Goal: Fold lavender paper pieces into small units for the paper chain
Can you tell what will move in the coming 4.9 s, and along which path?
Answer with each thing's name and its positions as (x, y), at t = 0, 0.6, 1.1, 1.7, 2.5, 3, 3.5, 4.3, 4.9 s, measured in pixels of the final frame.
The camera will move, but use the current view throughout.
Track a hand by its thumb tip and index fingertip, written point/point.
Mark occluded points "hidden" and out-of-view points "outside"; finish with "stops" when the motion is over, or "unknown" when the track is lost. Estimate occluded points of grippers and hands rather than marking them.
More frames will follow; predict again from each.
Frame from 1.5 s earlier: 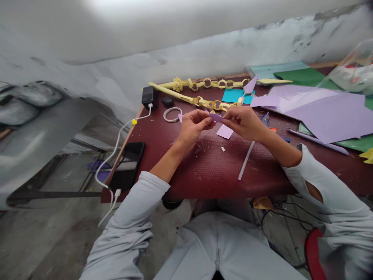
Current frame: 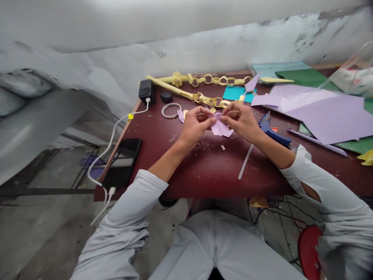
small lavender paper square: (218, 126) (218, 128) (214, 129) (218, 130) (216, 133) (216, 132) (215, 129) (221, 134) (220, 136)
left hand: (220, 118)/(212, 116) (218, 115)/(213, 114) (223, 118)/(216, 112) (225, 127)/(218, 112) (226, 128)/(220, 115) (227, 128)/(220, 115) (224, 122)/(214, 118) (227, 123)/(220, 123) (225, 125)/(219, 121)
right hand: (215, 119)/(224, 116) (214, 122)/(218, 122) (216, 122)/(219, 118) (218, 122)/(220, 120) (217, 123)/(223, 125) (217, 122)/(224, 126) (216, 127)/(226, 131) (215, 126)/(229, 130) (218, 125)/(224, 124)

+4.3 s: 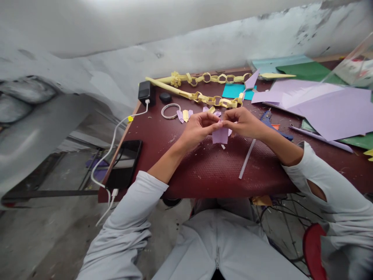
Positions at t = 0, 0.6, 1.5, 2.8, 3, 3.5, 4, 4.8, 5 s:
small lavender paper square: (220, 134) (220, 136) (219, 134) (225, 137) (225, 137) (225, 139) (226, 135) (228, 119) (225, 114)
left hand: (226, 123)/(219, 122) (224, 124)/(219, 121) (223, 123)/(217, 120) (225, 127)/(219, 131) (226, 129)/(218, 132) (227, 133)/(218, 134) (225, 128)/(216, 130) (224, 122)/(216, 129) (223, 121)/(216, 126)
right hand: (215, 125)/(229, 129) (217, 124)/(223, 123) (217, 124)/(221, 127) (218, 128)/(224, 132) (218, 128)/(224, 133) (218, 131)/(225, 135) (218, 129)/(223, 131) (220, 129)/(224, 129) (221, 122)/(222, 121)

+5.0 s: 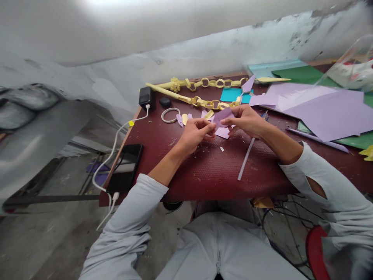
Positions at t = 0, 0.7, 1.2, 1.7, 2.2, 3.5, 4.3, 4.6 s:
small lavender paper square: (223, 117) (220, 114) (219, 117) (219, 117) (219, 117) (215, 114) (214, 116) (212, 117)
right hand: (219, 125)/(220, 123) (216, 126)/(217, 127) (217, 130)/(221, 131) (218, 132)/(218, 134) (217, 130)/(218, 132) (216, 128)/(222, 129) (216, 132)/(222, 134) (216, 131)/(222, 134)

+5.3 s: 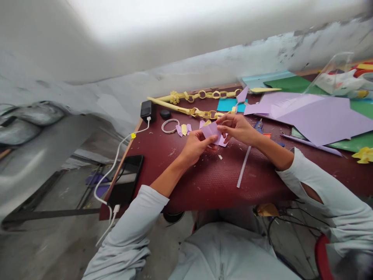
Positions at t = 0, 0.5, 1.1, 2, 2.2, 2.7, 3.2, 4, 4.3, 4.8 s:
small lavender paper square: (212, 132) (215, 136) (217, 137) (216, 139) (215, 139) (217, 142) (217, 141) stops
left hand: (221, 136)/(217, 135) (223, 135)/(220, 139) (218, 130)/(214, 132) (216, 129)/(213, 133) (215, 129)/(213, 133) (218, 133)/(215, 136) (217, 132)/(213, 136) (217, 133)/(207, 133) (219, 133)/(211, 134) (219, 134)/(209, 131)
right hand: (215, 129)/(217, 127) (213, 132)/(218, 127) (215, 130)/(218, 130) (213, 132)/(215, 132) (213, 134)/(216, 136) (213, 136)/(217, 138) (218, 136)/(222, 138) (213, 133)/(218, 134) stops

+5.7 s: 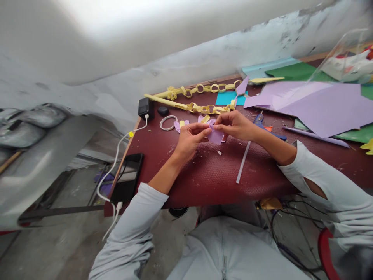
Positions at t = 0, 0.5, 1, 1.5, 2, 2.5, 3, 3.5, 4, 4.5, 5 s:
small lavender paper square: (215, 135) (217, 140) (213, 128) stops
left hand: (214, 130)/(210, 128) (217, 134)/(211, 134) (213, 127)/(206, 132) (217, 132)/(213, 136) (219, 135)/(216, 136) (215, 129)/(208, 127) (213, 128)/(208, 125) (213, 126)/(210, 126) (216, 132)/(213, 127) (217, 132)/(213, 127) (213, 126)/(207, 125)
right hand: (211, 130)/(215, 130) (212, 135)/(216, 135) (214, 134)/(216, 135) (215, 135)/(218, 134) (216, 135)/(214, 129) (216, 127)/(216, 122) (217, 123)/(216, 120) (215, 122)/(213, 118) (215, 122)/(216, 122) (216, 120)/(217, 120) (214, 126)/(216, 123)

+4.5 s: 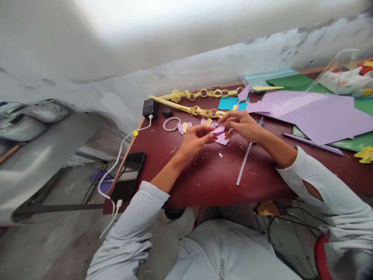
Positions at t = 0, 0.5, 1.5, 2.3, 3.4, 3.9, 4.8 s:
left hand: (219, 135)/(216, 130) (216, 130)/(210, 128) (217, 128)/(215, 133) (219, 129)/(216, 136) (218, 129)/(213, 135) (215, 125)/(209, 125) (220, 131)/(215, 129)
right hand: (219, 124)/(220, 124) (217, 130)/(219, 127) (217, 128)/(219, 129) (215, 129)/(218, 128) (219, 135)/(215, 127) (217, 137)/(219, 134) (215, 132)/(219, 129)

